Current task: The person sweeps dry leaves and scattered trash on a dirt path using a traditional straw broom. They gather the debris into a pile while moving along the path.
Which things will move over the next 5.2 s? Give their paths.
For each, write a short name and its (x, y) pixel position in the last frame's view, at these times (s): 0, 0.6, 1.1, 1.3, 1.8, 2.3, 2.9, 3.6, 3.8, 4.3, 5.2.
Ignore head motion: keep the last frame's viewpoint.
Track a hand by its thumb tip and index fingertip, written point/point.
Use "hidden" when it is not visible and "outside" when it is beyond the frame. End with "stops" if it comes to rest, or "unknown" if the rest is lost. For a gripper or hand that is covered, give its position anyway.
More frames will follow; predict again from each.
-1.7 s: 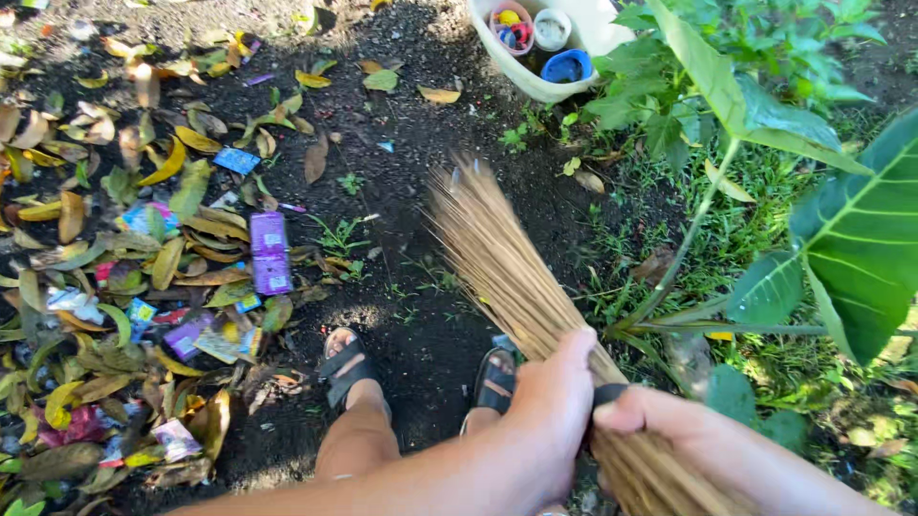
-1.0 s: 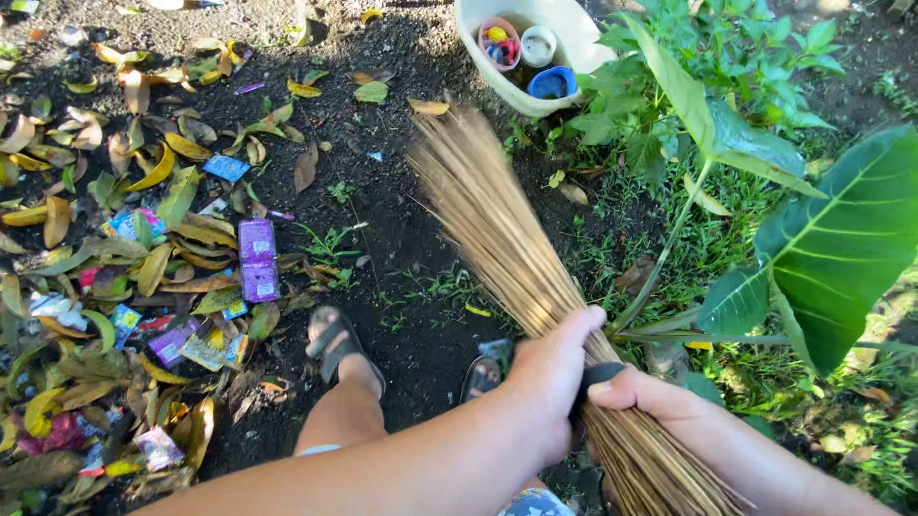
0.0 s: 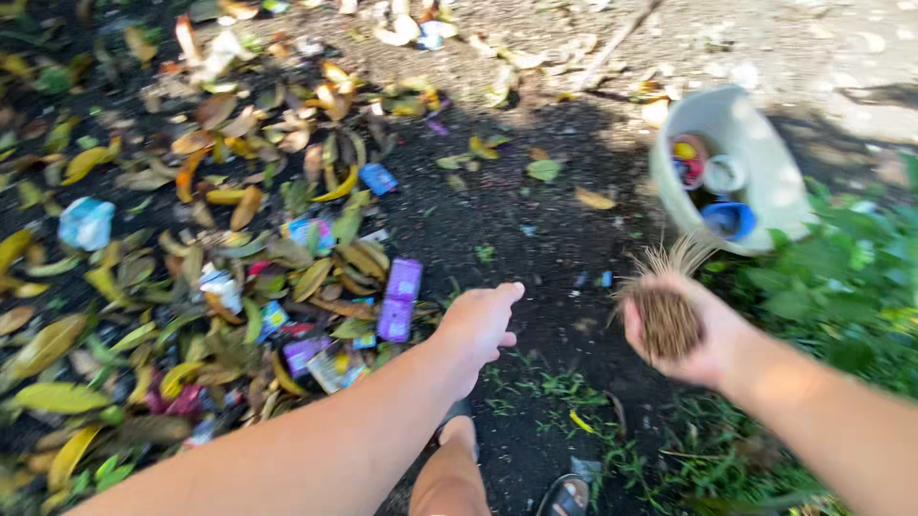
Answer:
straw broom: (664, 294) (688, 285) (501, 110) (580, 192) (423, 420) (438, 397) outside (555, 425) (553, 295) outside outside
purple plastic package: (400, 300) (400, 300) (400, 300) (400, 300) (400, 300) (438, 352) (487, 421) (477, 300) (426, 140) stops
left hand: (522, 283)/(514, 298) (527, 278)/(525, 292) (447, 295)/(455, 301) (437, 324)/(442, 324) (419, 467)/(460, 423) outside/(453, 508) (479, 510)/(498, 485) outside/(471, 512) outside outside outside
right hand: (647, 274)/(639, 286) (692, 301)/(665, 302) (532, 95)/(521, 135) (567, 224)/(564, 248) (488, 487)/(483, 494) (482, 373)/(509, 387) (579, 466)/(602, 485) (586, 377)/(599, 395) (551, 354)/(560, 366) outside outside

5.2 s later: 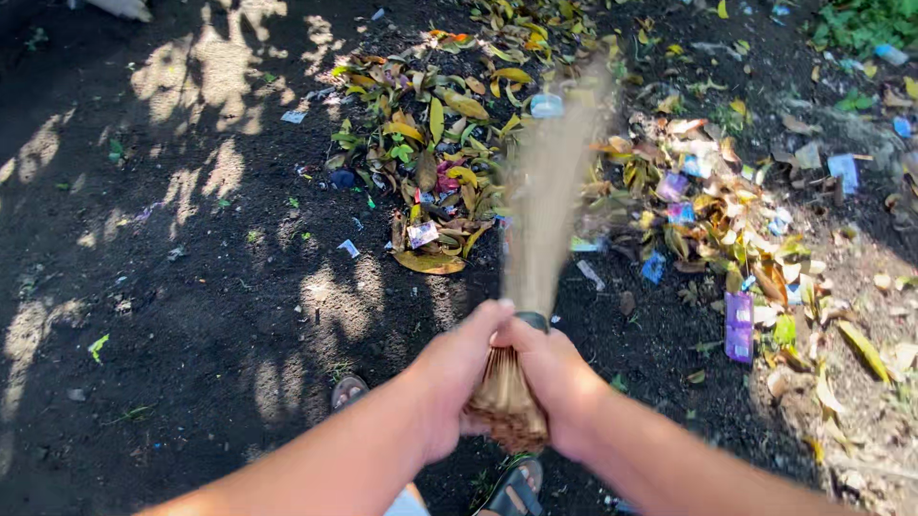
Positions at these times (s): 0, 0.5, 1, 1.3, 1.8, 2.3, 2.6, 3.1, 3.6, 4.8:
straw broom: (534, 272) (591, 192) (404, 259) (591, 201) (536, 273) (236, 201) (437, 163) (235, 160) (505, 61) (304, 66)
crumpled dark red wrapper: (446, 178) (446, 178) (446, 178) (446, 178) (446, 178) (446, 178) (446, 178) (446, 178) (522, 127) (577, 120)
pink and white wrapper: (422, 234) (422, 234) (422, 234) (422, 234) (422, 234) (422, 234) (429, 203) (444, 147) hidden hidden
left hand: (503, 299)/(510, 342) (428, 192)/(433, 216) (342, 206)/(354, 235) (343, 195)/(353, 223) (332, 211)/(351, 229) (219, 168)/(255, 216) (191, 159)/(222, 199) (219, 171)/(245, 204) (299, 159)/(314, 194) (260, 70)/(275, 109)
right hand: (497, 328)/(478, 355) (596, 214)/(591, 232) (452, 271)/(437, 295) (531, 245)/(524, 258) (559, 281)/(544, 304) (268, 220)/(254, 241) (437, 156)/(424, 164) (239, 171)/(231, 191) (442, 92)/(425, 107) (306, 74)/(308, 87)

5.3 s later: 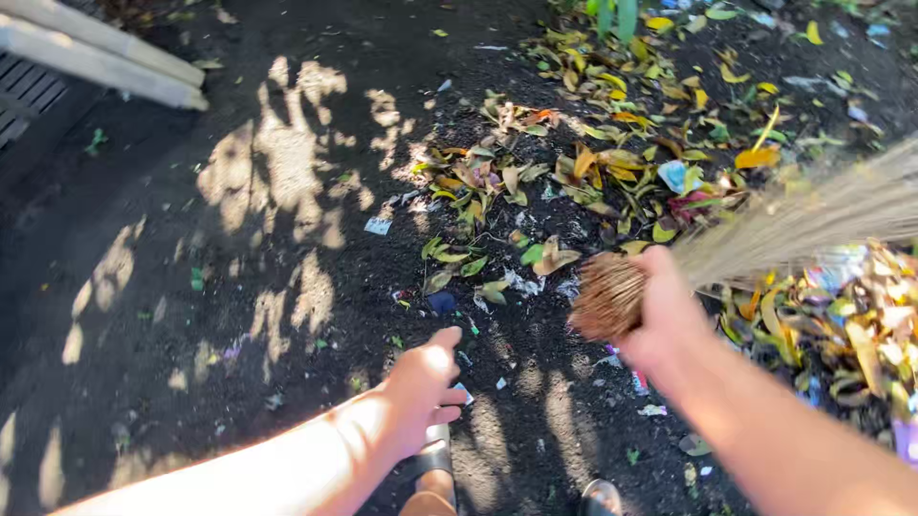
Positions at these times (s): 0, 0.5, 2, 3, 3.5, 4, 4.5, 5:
straw broom: (717, 251) (479, 287) (729, 330) outside (833, 499) (444, 327) (654, 207) (384, 171)
left hand: (454, 337)/(453, 352) (372, 280)/(377, 305) (493, 337)/(484, 343) outside (796, 499)/outside (464, 309)/(482, 337) (648, 227)/(642, 243) (414, 173)/(423, 185)
right hand: (636, 263)/(611, 265) (445, 280)/(427, 301) (658, 349)/(640, 369) outside outside (463, 326)/(460, 357) (623, 206)/(594, 206) (396, 175)/(388, 189)

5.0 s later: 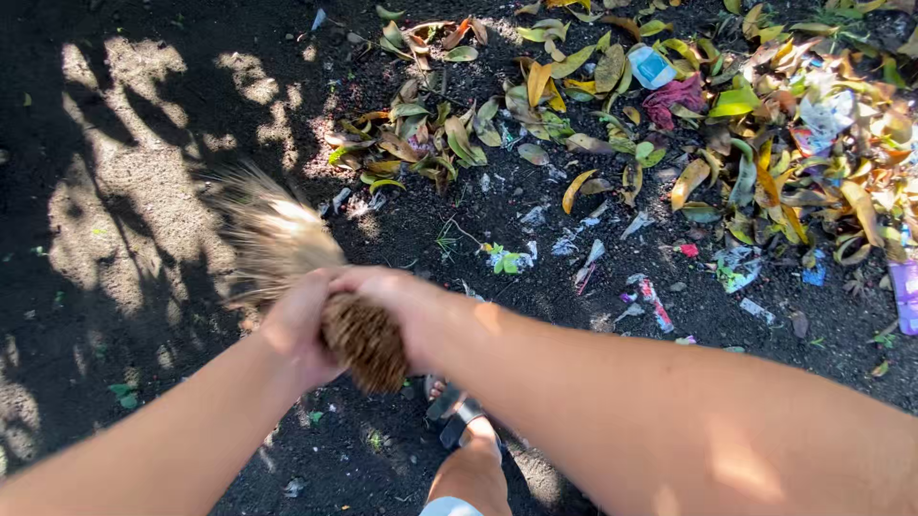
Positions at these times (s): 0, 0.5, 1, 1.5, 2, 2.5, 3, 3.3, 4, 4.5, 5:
straw broom: (316, 280) (539, 226) (564, 220) (599, 351) outside outside outside hidden outside outside (596, 158)
dusty pink packet: hidden (414, 150) (447, 127) stops
left hand: (358, 263)/(377, 276) (556, 241)/(556, 265) (580, 237)/(579, 264) (647, 326)/(660, 344) outside outside outside unknown
right hand: (336, 282)/(331, 304) (529, 257)/(481, 286) (565, 241)/(529, 260) (677, 341)/(688, 382) outside outside unknown

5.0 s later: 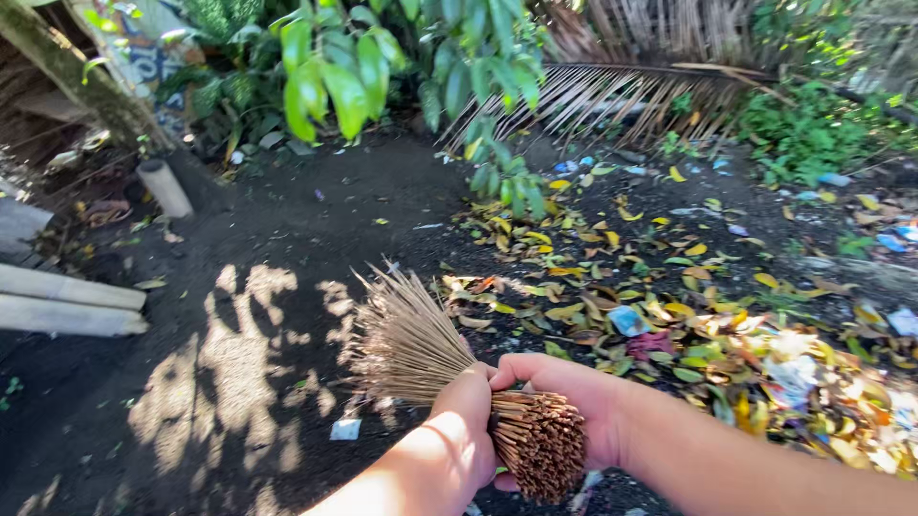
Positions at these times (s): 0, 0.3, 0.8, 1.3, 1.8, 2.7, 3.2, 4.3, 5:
straw broom: (459, 384) (325, 370) (460, 334) (365, 329) (489, 353) (391, 383) (506, 356) (587, 250) (569, 244)
dusty pink packet: (459, 354) (459, 354) (493, 355) (531, 356) (575, 357) (634, 390) stops
left hand: (494, 371)/(509, 381) (346, 364)/(371, 363) (303, 344)/(311, 359) (335, 336)/(351, 366) (356, 365)/(365, 388) (344, 399)/(349, 420) (346, 369)/(353, 391) (559, 267)/(572, 277) (558, 255)/(558, 267)
right hand: (492, 383)/(476, 421) (328, 367)/(322, 396) (483, 330)/(480, 339) (366, 345)/(352, 367) (446, 361)/(441, 374) (362, 410)/(349, 431) (516, 352)/(511, 364) (558, 259)/(539, 271) (540, 243)/(521, 250)

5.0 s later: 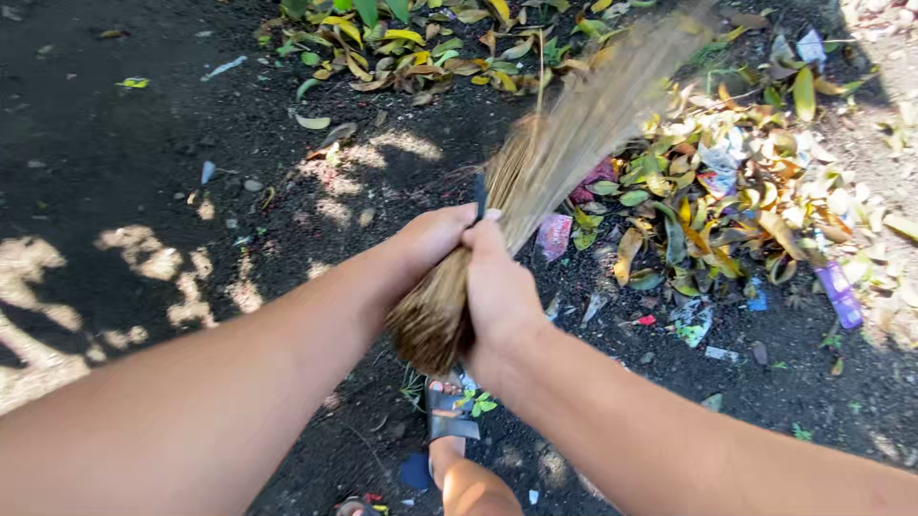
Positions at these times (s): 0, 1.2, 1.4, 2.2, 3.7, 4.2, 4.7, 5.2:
straw broom: (516, 201) (625, 298) (823, 261) (521, 497) (899, 514) outside outside (883, 303)
crumpled dark red wrapper: (595, 178) (595, 178) (623, 160) hidden outside stops
left hand: (493, 210)/(501, 234) (455, 269)/(455, 281) (427, 276)/(431, 285) (463, 411)/(463, 413) outside/(897, 454) outside outside (843, 292)/(843, 307)
right hand: (471, 231)/(437, 250) (671, 315)/(649, 337) (779, 283)/(766, 292) (548, 462)/(523, 476) (915, 470)/(869, 464) outside/(910, 469) outside outside/(880, 282)

